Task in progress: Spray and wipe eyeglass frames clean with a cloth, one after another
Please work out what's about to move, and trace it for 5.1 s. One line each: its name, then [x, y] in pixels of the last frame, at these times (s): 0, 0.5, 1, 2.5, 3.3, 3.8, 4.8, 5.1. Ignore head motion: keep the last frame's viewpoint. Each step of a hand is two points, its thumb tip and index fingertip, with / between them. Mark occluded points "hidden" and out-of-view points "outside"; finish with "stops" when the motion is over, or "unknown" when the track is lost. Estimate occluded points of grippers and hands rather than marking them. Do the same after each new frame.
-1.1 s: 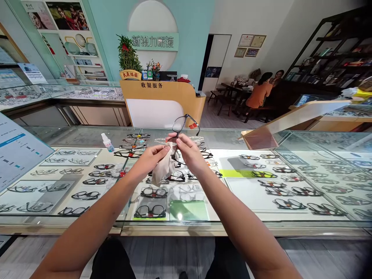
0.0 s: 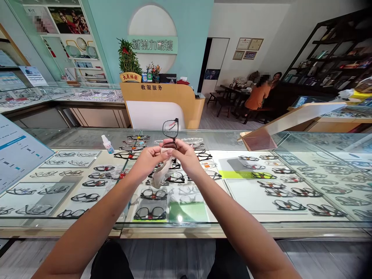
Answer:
beige cleaning cloth: [161, 169] [162, 168] [162, 168] [166, 166] [165, 167] [169, 165] [168, 165] [166, 167]
left hand: [173, 152]/[170, 157] [173, 153]/[171, 154] [174, 150]/[172, 155] [174, 152]/[174, 146] [171, 149]/[168, 152] [174, 159]/[173, 158] [174, 153]/[175, 151] [174, 153]/[171, 146]
right hand: [167, 150]/[164, 143] [169, 146]/[166, 142] [172, 142]/[166, 142] [174, 140]/[166, 147] [168, 145]/[158, 149] [175, 139]/[165, 145] [175, 140]/[167, 144] [171, 143]/[165, 149]

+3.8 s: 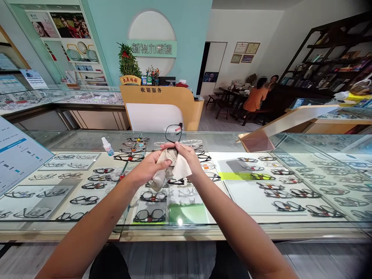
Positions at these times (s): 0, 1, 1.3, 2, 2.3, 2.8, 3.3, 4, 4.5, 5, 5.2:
black-framed eyeglasses with red tag: [174, 142] [173, 141] [172, 143] [168, 151] [166, 154] [168, 155] [169, 156] [162, 158] [163, 157] [167, 152] [171, 148]
beige cleaning cloth: [169, 167] [168, 166] [166, 169] [158, 164] [156, 162] [157, 165] [157, 165] [155, 171] [155, 171] [155, 165] [158, 165]
left hand: [174, 161]/[173, 160] [174, 155]/[175, 153] [174, 154]/[171, 148] [156, 138]/[160, 147] [157, 140]/[161, 148] [166, 151]/[161, 152] [159, 145]/[159, 147] [156, 141]/[155, 151] [164, 149]/[158, 149] [149, 135]/[153, 141] [150, 135]/[153, 141]
right hand: [174, 141]/[165, 147] [175, 142]/[167, 146] [171, 145]/[165, 151] [170, 149]/[165, 152] [165, 154]/[161, 159] [166, 155]/[165, 164] [167, 152]/[166, 163] [161, 157]/[161, 168] [162, 154]/[160, 165] [170, 147]/[165, 157] [176, 143]/[170, 153]

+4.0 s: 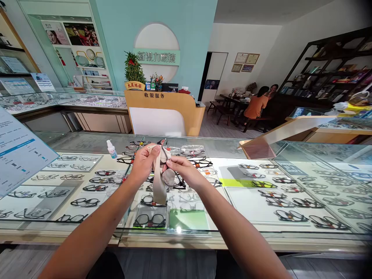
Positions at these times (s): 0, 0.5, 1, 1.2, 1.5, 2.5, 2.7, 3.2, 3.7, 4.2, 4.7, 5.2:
black-framed eyeglasses with red tag: [166, 162] [167, 161] [171, 156] [175, 153] [187, 144] [180, 150] [178, 154] [176, 156] [172, 88] [172, 87] [176, 87] [177, 92]
beige cleaning cloth: [159, 174] [159, 174] [159, 168] [162, 169] [159, 181] [167, 198] stops
left hand: [161, 145]/[159, 155] [169, 153]/[162, 153] [155, 140]/[157, 145] [155, 139]/[157, 145] [169, 157]/[169, 166] [159, 151]/[160, 155] [173, 164]/[164, 140] [175, 164]/[163, 144] [165, 105]/[127, 67] [168, 102]/[127, 67] [167, 104]/[136, 68] [171, 102]/[145, 81]
right hand: [166, 161]/[165, 172] [167, 158]/[164, 169] [175, 152]/[169, 161] [181, 148]/[174, 157] [192, 141]/[186, 148] [184, 148]/[180, 158] [181, 154]/[178, 165] [191, 141]/[186, 143] [229, 91]/[225, 73] [191, 106]/[222, 56] [194, 103]/[212, 74] [194, 104]/[204, 84]

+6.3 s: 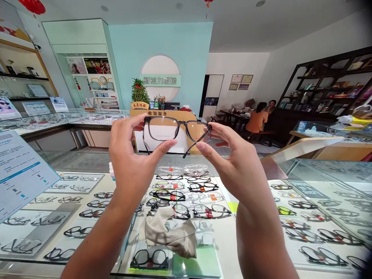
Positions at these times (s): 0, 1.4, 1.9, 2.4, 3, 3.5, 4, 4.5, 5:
right hand: [196, 142]/[204, 124] [197, 142]/[206, 123] [205, 136]/[217, 109] [206, 138]/[215, 107] [203, 138]/[205, 118] [201, 139]/[203, 120] [199, 140]/[199, 122] [200, 138]/[200, 122] [203, 137]/[210, 112]

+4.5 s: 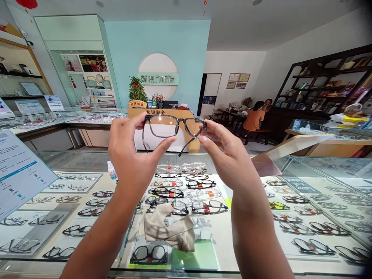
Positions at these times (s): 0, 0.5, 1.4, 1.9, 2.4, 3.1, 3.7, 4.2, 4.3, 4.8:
black-framed eyeglasses with red tag: [178, 126] [180, 121] [175, 123] [181, 128] [181, 129] [184, 129] [186, 130] [182, 130] stops
left hand: [177, 139]/[151, 114] [170, 133]/[152, 113] [173, 134]/[140, 105] [177, 140]/[144, 110] [179, 143]/[144, 112] [183, 148]/[146, 112] [185, 148]/[150, 116] [179, 145]/[145, 115] [178, 144]/[145, 116] [177, 145]/[147, 118]
right hand: [198, 135]/[197, 120] [200, 134]/[207, 110] [214, 125]/[209, 109] [226, 119]/[214, 114] [223, 119]/[219, 116] [224, 120]/[216, 117] [224, 119]/[216, 119] [219, 121]/[213, 122] [217, 121]/[209, 124] [217, 122]/[211, 126]

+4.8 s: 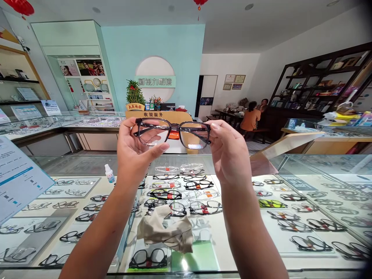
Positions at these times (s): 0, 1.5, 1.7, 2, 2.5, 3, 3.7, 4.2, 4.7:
black-framed eyeglasses with red tag: [174, 133] [181, 152] [182, 150] [184, 138] [178, 132] [171, 132] [168, 131] stops
left hand: [170, 146]/[142, 122] [179, 167]/[168, 125] [177, 160]/[164, 119] [154, 138]/[150, 144] [175, 144]/[179, 143] [175, 138]/[173, 141] [169, 136]/[169, 137] [167, 137]/[166, 138] [166, 138]/[165, 138]
right hand: [209, 124]/[203, 128] [181, 147]/[181, 154] [184, 144]/[183, 150] [187, 135]/[183, 141] [180, 137]/[175, 139] [175, 141]/[167, 138] [173, 143]/[163, 138] [173, 144]/[162, 139] [171, 147]/[161, 141]

